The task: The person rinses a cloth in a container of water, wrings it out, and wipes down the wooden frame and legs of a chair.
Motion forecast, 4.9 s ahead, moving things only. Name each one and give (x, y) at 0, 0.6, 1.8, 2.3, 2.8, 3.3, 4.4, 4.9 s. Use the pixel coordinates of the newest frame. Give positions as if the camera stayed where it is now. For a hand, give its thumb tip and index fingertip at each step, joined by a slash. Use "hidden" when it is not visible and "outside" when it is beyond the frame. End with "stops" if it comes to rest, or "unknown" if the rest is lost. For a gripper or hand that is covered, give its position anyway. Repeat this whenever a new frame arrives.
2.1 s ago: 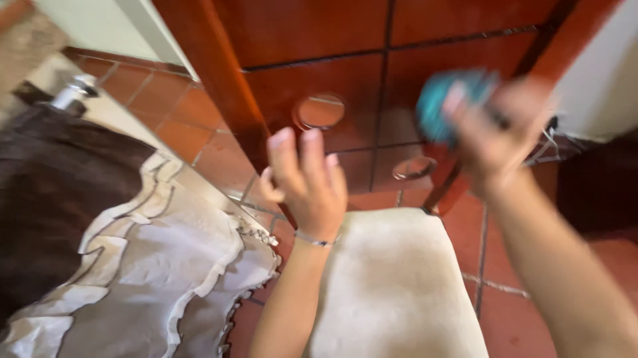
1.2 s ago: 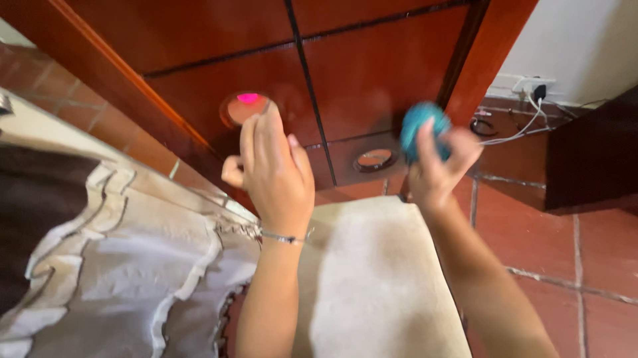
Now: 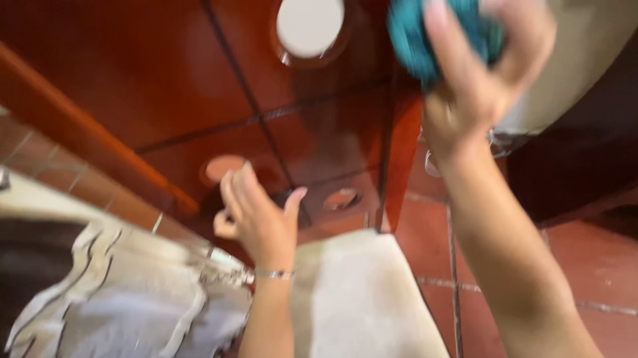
teal cloth: (439, 35) (410, 190) (457, 287) (479, 355) (472, 245) (376, 247) (292, 233) (259, 228)
wooden chair with cream seat: (314, 194) (314, 194) (314, 194) (366, 234) (371, 207) (366, 213) (358, 214) (366, 210)
left hand: (304, 190)/(247, 165) (304, 186)/(222, 172) (291, 274)/(272, 252) (322, 303)/(303, 283) (335, 263)/(326, 256) (344, 285)/(309, 274) (295, 288)/(290, 247) (310, 303)/(294, 264)
right hand: (432, 56)/(425, 31) (398, 196)/(401, 197) (471, 300)/(459, 278) outside (482, 266)/(469, 247) (384, 238)/(386, 228) (295, 250)/(297, 245) (263, 254)/(261, 254)

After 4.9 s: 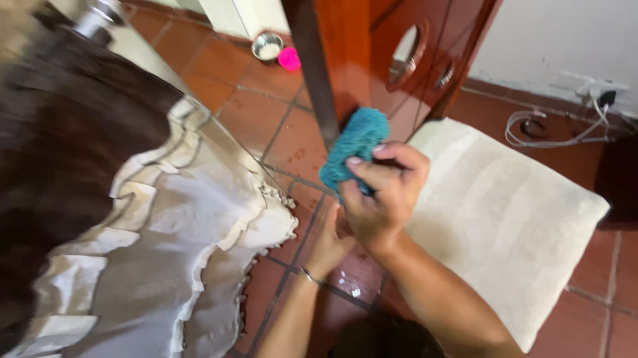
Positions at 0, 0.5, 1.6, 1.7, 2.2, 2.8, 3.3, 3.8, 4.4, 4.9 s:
teal cloth: (354, 149) (387, 181) (382, 133) (377, 161) (372, 201) (397, 222) (483, 237) (563, 282) (590, 300) (630, 293)
wooden chair with cream seat: (439, 149) (471, 116) (471, 116) (471, 116) (471, 116) (489, 174) (552, 161) (617, 196) outside (623, 192)
left hand: (362, 234)/(347, 198) (343, 178)/(355, 155) (395, 150)/(349, 116) (391, 174)/(354, 149) (378, 206)/(355, 187) (405, 224)/(403, 215) (501, 239)/(465, 223) (563, 275)/(535, 241) (530, 200)/(521, 203) (549, 241)/(538, 242)
right hand: (351, 176)/(359, 174) (409, 169)/(427, 130) (394, 155)/(399, 160) (392, 177)/(394, 182) (383, 229)/(389, 213) (459, 270)/(448, 236) (546, 237)/(534, 206) (594, 273)/(571, 248) (584, 288)/(597, 295) (625, 279)/(625, 284)

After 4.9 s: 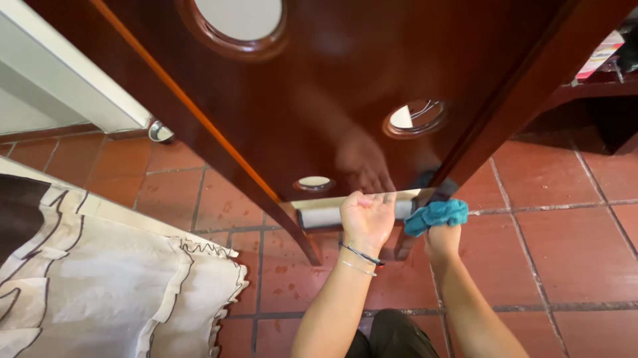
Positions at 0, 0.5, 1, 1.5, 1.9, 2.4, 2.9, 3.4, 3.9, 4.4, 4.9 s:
teal cloth: (437, 216) (405, 197) (447, 59) outside outside outside outside outside outside outside outside
wooden chair with cream seat: (354, 139) (321, 113) outside stops
left hand: (366, 198)/(361, 201) (411, 214)/(396, 183) (408, 85)/(405, 62) outside outside outside outside outside outside outside outside
right hand: (431, 207)/(431, 210) (403, 197)/(423, 174) (456, 83)/(476, 65) outside outside outside outside outside outside outside outside

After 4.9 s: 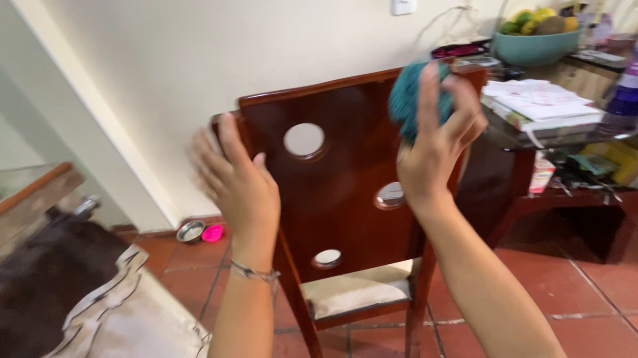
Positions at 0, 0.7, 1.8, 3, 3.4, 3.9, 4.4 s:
teal cloth: (419, 99) (402, 206) (342, 104) (273, 239) (271, 168) (334, 207) (306, 258)
left hand: (271, 157)/(234, 116) (337, 189)/(317, 158) (254, 198)/(265, 190) (170, 231)/(240, 196) (198, 240)/(224, 208) (194, 239)/(200, 231) (182, 242)/(165, 224)
right hand: (418, 127)/(417, 76) (382, 212)/(404, 188) (323, 126)/(308, 90) (267, 261)/(247, 248) (259, 200)/(245, 178) (325, 218)/(315, 206) (303, 272)/(285, 264)

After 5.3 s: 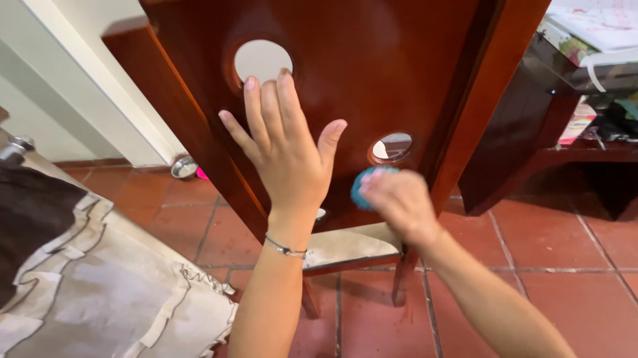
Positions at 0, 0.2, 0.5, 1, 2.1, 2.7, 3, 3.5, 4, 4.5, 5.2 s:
teal cloth: (373, 187) (478, 71) (442, 149) (477, 79) (401, 251) (355, 201) (329, 195) (291, 242) (373, 221) (350, 212) (278, 250)
left hand: (346, 118)/(284, 78) (348, 114)/(286, 76) (333, 117)/(264, 85) (407, 204)/(377, 168) (393, 239)/(358, 187) (240, 249)/(202, 229) (213, 257)/(212, 218) (189, 266)/(219, 213) (209, 264)/(215, 219) (193, 271)/(204, 226) (192, 267)/(211, 220)
right hand: (375, 197)/(365, 187) (443, 103)/(461, 71) (407, 171)/(416, 153) (462, 88)/(492, 58) (393, 259)/(392, 243) (329, 211)/(339, 195) (298, 205)/(312, 185) (271, 250)/(276, 234) (349, 234)/(350, 220) (344, 226)/(331, 213) (275, 260)/(266, 244)

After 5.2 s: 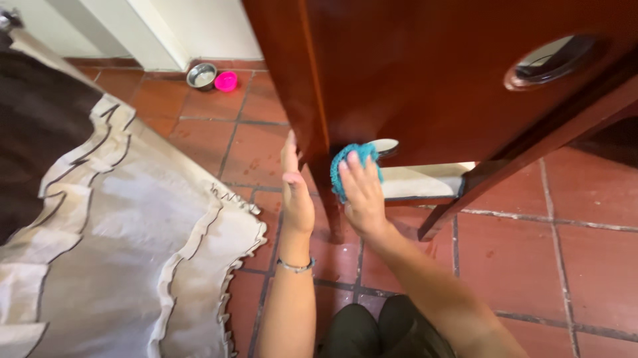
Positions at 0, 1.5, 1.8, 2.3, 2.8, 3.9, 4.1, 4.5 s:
teal cloth: (355, 169) (299, 132) (303, 50) outside outside (330, 184) (333, 186) (374, 206)
left hand: (286, 179)/(290, 131) (264, 126)/(257, 103) (262, 45)/(248, 3) outside outside (317, 189)/(318, 176) (322, 191)/(321, 181) (378, 209)/(372, 200)
right hand: (349, 180)/(345, 162) (327, 151)/(334, 137) (324, 73)/(348, 60) outside (305, 55)/(294, 7) (336, 213)/(330, 196) (337, 214)/(331, 196) (382, 236)/(386, 224)

